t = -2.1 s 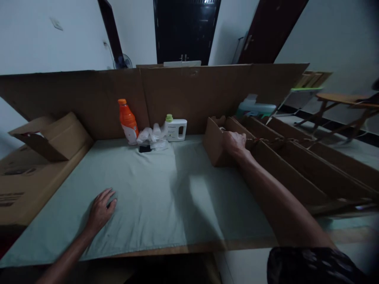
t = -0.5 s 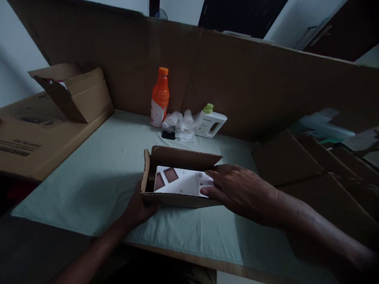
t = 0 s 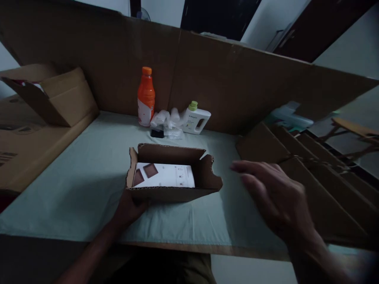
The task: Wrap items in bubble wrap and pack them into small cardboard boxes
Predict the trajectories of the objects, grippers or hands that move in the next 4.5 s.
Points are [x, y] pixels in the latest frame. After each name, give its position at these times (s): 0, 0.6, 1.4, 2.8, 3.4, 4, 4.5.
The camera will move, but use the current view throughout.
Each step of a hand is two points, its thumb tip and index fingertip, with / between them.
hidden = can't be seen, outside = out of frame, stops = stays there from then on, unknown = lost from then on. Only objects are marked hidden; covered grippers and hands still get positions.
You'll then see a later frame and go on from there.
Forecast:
small cardboard box with white carton: [172, 177] [169, 157] [174, 159] [158, 155] [163, 156] stops
white printed carton: [165, 176] [164, 151] [167, 159] [156, 147] [160, 145] stops
bubble wrap sheet: [175, 118] [175, 118] [190, 112] [212, 162] [198, 192] [194, 204] [195, 211]
left hand: [149, 198]/[144, 188] [153, 171]/[146, 158] [146, 173]/[145, 166] [137, 167]/[133, 165] [148, 209]/[149, 191] [181, 224]/[184, 209] [182, 237]/[188, 223]
right hand: [233, 174]/[225, 168] [190, 184]/[186, 173] [201, 112]/[199, 113] [195, 169]/[203, 162] [205, 218]/[199, 216] [205, 234]/[202, 221] [199, 238]/[192, 231]

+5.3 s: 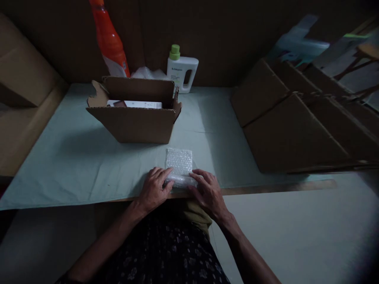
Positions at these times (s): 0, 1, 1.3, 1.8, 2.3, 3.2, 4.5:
bubble wrap sheet: [179, 170] [173, 184] [164, 180] [175, 181] [174, 182] [174, 95] [170, 107]
left hand: [171, 179]/[175, 169] [173, 190]/[175, 179] [168, 184]/[168, 176] [177, 197]/[167, 169] [170, 189]/[173, 180] [163, 156]/[169, 152] [117, 144]/[111, 135]
right hand: [191, 185]/[188, 176] [192, 177]/[190, 168] [175, 186]/[172, 182] [175, 182]/[174, 176] [179, 184]/[177, 173] [175, 87]/[183, 89] [189, 134]/[189, 122]

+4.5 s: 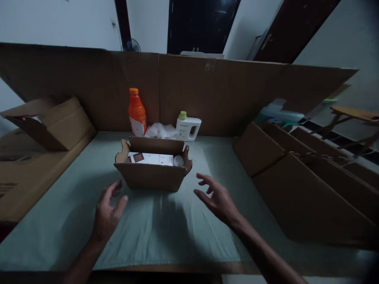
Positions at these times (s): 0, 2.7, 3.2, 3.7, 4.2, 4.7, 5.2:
small cardboard box with white carton: [154, 167] hidden [27, 155] stops
small cardboard box with red packets: [308, 197] [308, 197] [308, 197] [308, 197] [308, 197] [308, 197] [320, 217]
right hand: [196, 189]/[195, 176] [121, 191]/[124, 176] [123, 194]/[122, 178] [106, 239]/[108, 216] [147, 275]/[144, 263] [288, 225]/[288, 210] [352, 240]/[344, 240]

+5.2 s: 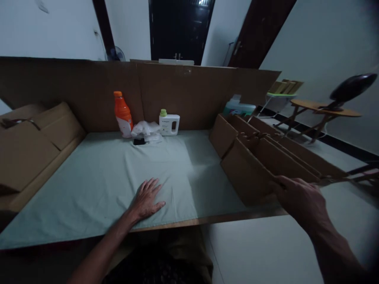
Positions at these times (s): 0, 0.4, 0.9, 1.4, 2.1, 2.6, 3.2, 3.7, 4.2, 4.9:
small cardboard box with red packets: [261, 174] [219, 189] [191, 190] [191, 184] [145, 158] [145, 154] [137, 155] [136, 147] stops
bubble wrap sheet: hidden hidden hidden hidden [152, 126] [159, 120] [189, 154] [188, 155] [186, 162] [179, 179]
left hand: [162, 202]/[162, 185] [144, 204]/[142, 188] [148, 206]/[145, 186] [164, 195]/[157, 177] [127, 174]/[121, 167] [129, 173]/[123, 168] [126, 178]/[121, 172] [128, 171]/[121, 164] [138, 198]/[135, 184] [169, 193]/[169, 177]
right hand: [270, 179]/[269, 182] [221, 208]/[215, 210] [238, 225]/[249, 205] unknown

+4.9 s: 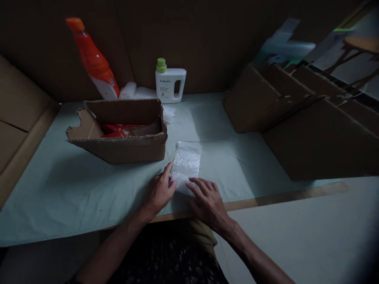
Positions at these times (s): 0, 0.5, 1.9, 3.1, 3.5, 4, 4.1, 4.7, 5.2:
small cardboard box with red packets: [121, 134] [121, 134] [121, 134] [120, 137] [116, 136] [115, 131] [113, 130] [114, 138] [96, 140]
bubble wrap sheet: [186, 166] [180, 177] [171, 202] [109, 131] [111, 142] [102, 138] [102, 138] hidden hidden
bubble wrap sheet: [168, 114] [168, 114] [168, 114] [168, 114] [168, 114] [168, 114] [168, 114] [168, 114] [161, 111]
left hand: [174, 182]/[173, 163] [171, 188]/[175, 175] [164, 201]/[160, 179] [96, 160]/[99, 155] [96, 160]/[100, 155] [96, 157]/[95, 149] [95, 157]/[94, 147] [111, 159]/[102, 150] [107, 162]/[92, 155]
right hand: [192, 194]/[188, 186] [193, 191]/[189, 183] [179, 206]/[177, 189] [122, 126]/[123, 128] [120, 142]/[121, 145] [115, 123]/[116, 124] [117, 114]/[116, 115] [151, 161]/[154, 135] [169, 122]/[171, 108]

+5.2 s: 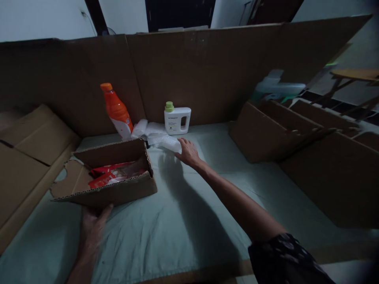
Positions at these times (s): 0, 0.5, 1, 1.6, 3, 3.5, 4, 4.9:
small cardboard box with red packets: [107, 177] [108, 176] [108, 176] [108, 176] [116, 182] [76, 164] [69, 140] [63, 143]
bubble wrap sheet: [168, 144] [175, 180] [169, 198] [163, 203] [126, 190] stops
left hand: [114, 198]/[100, 189] [102, 218]/[85, 208] [128, 255]/[127, 238] [161, 224]/[151, 202] [111, 243]/[95, 222] [101, 209]/[88, 189] [87, 168]/[80, 161] [89, 171]/[83, 163]
right hand: [176, 153]/[177, 140] [205, 191]/[203, 180] [177, 204]/[177, 186] [182, 204]/[178, 201] [152, 188]/[157, 183] [104, 169]/[104, 155] [86, 166]/[93, 149] [91, 171]/[91, 164]

